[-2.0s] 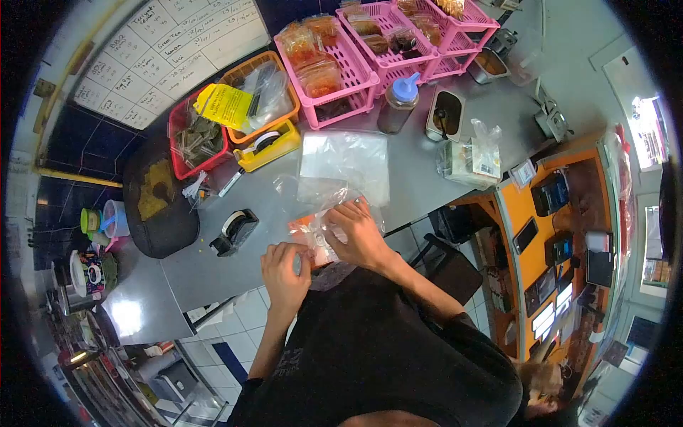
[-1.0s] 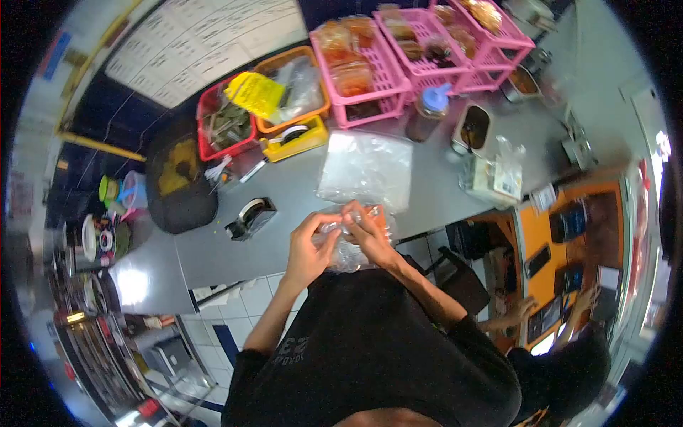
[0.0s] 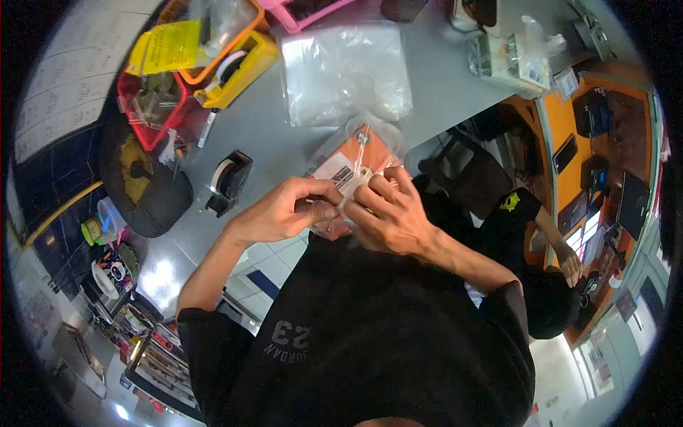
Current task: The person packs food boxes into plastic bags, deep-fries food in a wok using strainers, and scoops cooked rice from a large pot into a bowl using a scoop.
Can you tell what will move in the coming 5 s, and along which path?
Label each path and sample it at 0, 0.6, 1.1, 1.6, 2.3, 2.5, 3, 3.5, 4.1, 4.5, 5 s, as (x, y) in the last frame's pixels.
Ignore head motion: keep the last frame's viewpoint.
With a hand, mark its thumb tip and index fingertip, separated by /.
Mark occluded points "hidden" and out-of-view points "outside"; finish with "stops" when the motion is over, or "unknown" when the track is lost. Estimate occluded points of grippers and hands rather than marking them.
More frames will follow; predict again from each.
orange food box in clear plastic bag: (352, 171) (350, 179) (328, 178) (338, 184) (343, 186) (343, 188) (387, 195) (392, 190) (375, 190) (368, 200) (343, 199)
left hand: (331, 217)/(339, 213) (315, 192)/(317, 177) (352, 215)/(350, 210) (369, 92)/(368, 82) (384, 58)/(380, 55) (372, 70)/(368, 69) (345, 212)/(339, 200) (364, 219)/(347, 199) (337, 184)/(331, 184) (336, 217)/(342, 202) (339, 212)/(331, 210)
right hand: (359, 226)/(348, 203) (384, 202)/(391, 203) (350, 222)/(350, 197) (348, 200)/(342, 198) (350, 206)/(344, 195) (350, 210)/(345, 196) (358, 221)/(364, 206) (348, 224)/(346, 210) (356, 205)/(357, 201) (358, 208)/(363, 201) (353, 195)/(354, 193)

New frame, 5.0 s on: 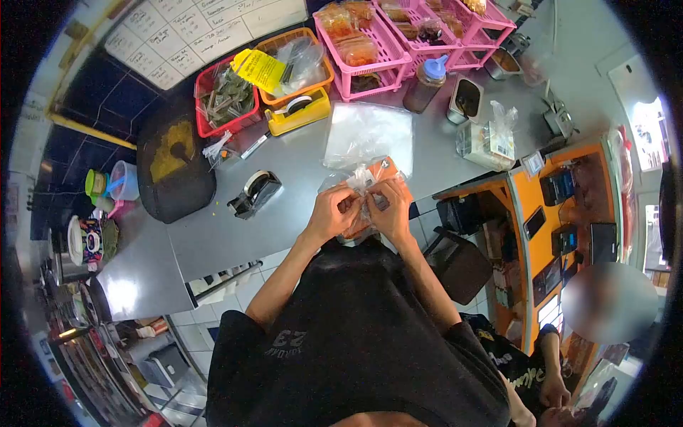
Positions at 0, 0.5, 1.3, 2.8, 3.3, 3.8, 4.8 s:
orange food box in clear plastic bag: (365, 194) (363, 194) (352, 209) hidden hidden hidden hidden
left hand: (361, 201)/(355, 201) (359, 201)/(354, 201) (360, 197)/(353, 194) (297, 422)/(302, 419) outside outside outside
right hand: (371, 195)/(374, 191) (372, 193)/(374, 192) (372, 183)/(375, 191) (262, 349)/(267, 350) outside outside outside

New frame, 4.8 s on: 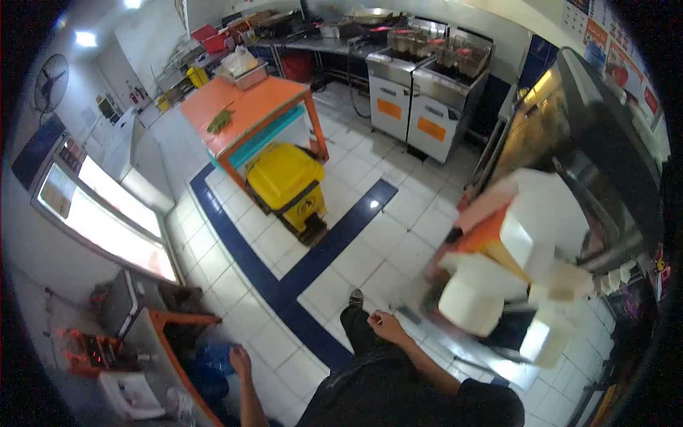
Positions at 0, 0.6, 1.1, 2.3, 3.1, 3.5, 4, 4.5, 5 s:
small mesh skimmer: hidden hidden hidden (339, 6) (339, 4) outside (368, 8) (371, 9) (363, 5)
left hand: (246, 350)/(249, 349) (321, 162)/(323, 163) (351, 71)/(353, 72) (331, 21)/(332, 21) (333, 14)/(334, 15) (335, 3)/(336, 6) (348, 2)/(351, 1) (363, 11)/(366, 10) (349, 8)/(354, 6)
right hand: (368, 321)/(370, 319) (362, 163)/(364, 166) (382, 106)/(381, 109) (351, 44)/(349, 50) (348, 44)/(347, 47) (352, 44)/(350, 47) (352, 44)/(347, 47) (350, 47)/(347, 50) (346, 49)/(345, 51)

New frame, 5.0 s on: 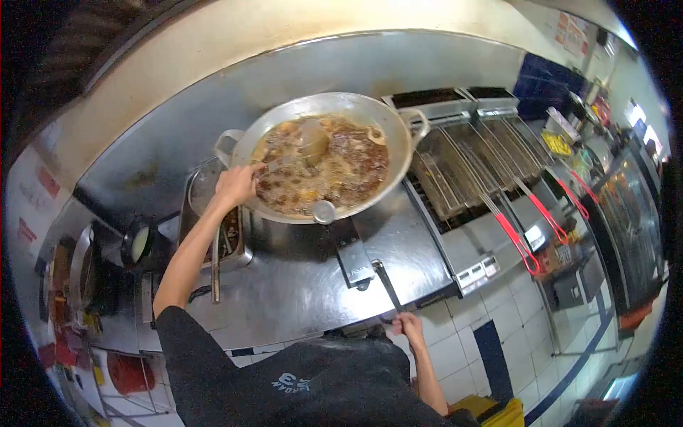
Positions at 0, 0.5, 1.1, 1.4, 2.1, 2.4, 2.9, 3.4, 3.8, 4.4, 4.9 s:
small mesh skimmer: (309, 145) (268, 155) (332, 155) (320, 139) (312, 168) (345, 163) (314, 135) (245, 155) (224, 173) (284, 150) (300, 165)
round dial thermometer: (323, 212) (323, 212) (323, 212) (323, 212) (323, 212) (323, 212) (323, 212) (324, 212) (339, 210) stops
left hand: (255, 183)/(262, 164) (207, 207)/(217, 185) (295, 171)/(309, 156) (275, 162)/(287, 147) (249, 207)/(267, 187) (303, 183)/(319, 166) (265, 167)/(273, 158) (191, 204)/(196, 183) (186, 197)/(192, 180) (251, 178)/(257, 170) (242, 191)/(248, 177)
right hand: (402, 316)/(396, 318) (397, 308)/(393, 312) (369, 281)/(363, 288) (371, 280)/(357, 294) (371, 283)/(362, 292) (380, 294)/(370, 300) (389, 293)/(383, 300) (326, 200)/(328, 195) (340, 205)/(335, 198) (350, 208)/(345, 198) (365, 214)/(363, 208)

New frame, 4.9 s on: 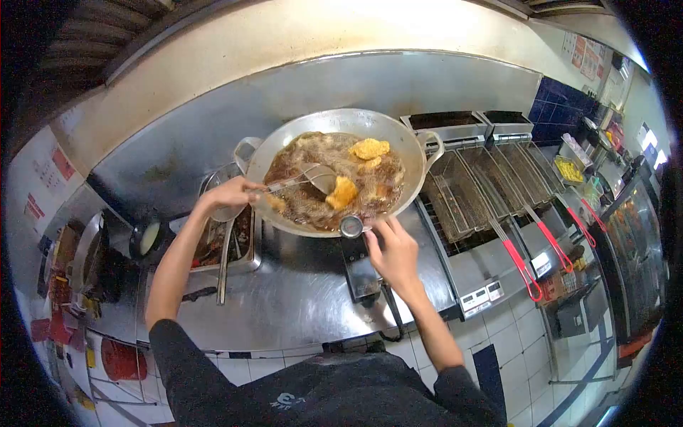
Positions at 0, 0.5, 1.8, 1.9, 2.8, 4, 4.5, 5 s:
small mesh skimmer: (316, 179) (357, 153) (330, 176) (334, 175) (303, 172) (328, 144) (285, 162) (259, 165)
left hand: (257, 199)/(264, 186) (306, 176)/(311, 162) (277, 194)/(278, 183) (272, 191)/(274, 178) (253, 211)/(251, 197) (293, 179)/(299, 165) (225, 215)/(227, 196) (215, 190)/(218, 179)
right hand: (375, 233)/(374, 227) (462, 299)/(460, 298) (494, 300)/(491, 301) (496, 304)/(493, 306) (480, 289)/(476, 292) (477, 285)/(473, 285) (462, 281)/(458, 283) (456, 299)/(453, 302)

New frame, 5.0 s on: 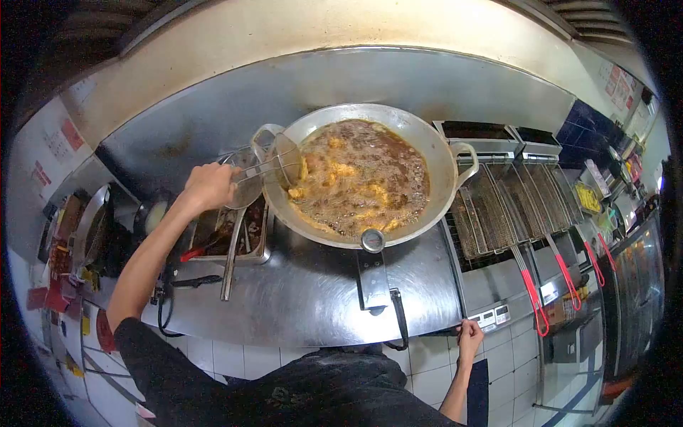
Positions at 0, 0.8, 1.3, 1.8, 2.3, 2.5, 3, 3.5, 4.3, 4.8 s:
small mesh skimmer: (281, 162) (349, 172) (362, 179) (373, 169) (324, 184) (321, 194) (365, 187) (380, 149) (316, 207) (208, 193)
left hand: (230, 186)/(234, 172) (301, 195)/(306, 186) (281, 208)/(286, 188) (320, 201)/(327, 186) (278, 213)/(278, 200) (268, 221)/(271, 207) (317, 213)/(318, 200) (324, 173)/(332, 157) (288, 295)/(280, 282) (233, 283)/(246, 280)
right hand: (466, 321)/(462, 323) (475, 326)/(470, 328) (475, 311)/(473, 310) (381, 250)/(384, 244) (392, 240)/(388, 233) (394, 235)/(394, 229) (411, 275)/(412, 271) (433, 313)/(432, 312) (427, 312)/(426, 313) (315, 333)/(318, 335)

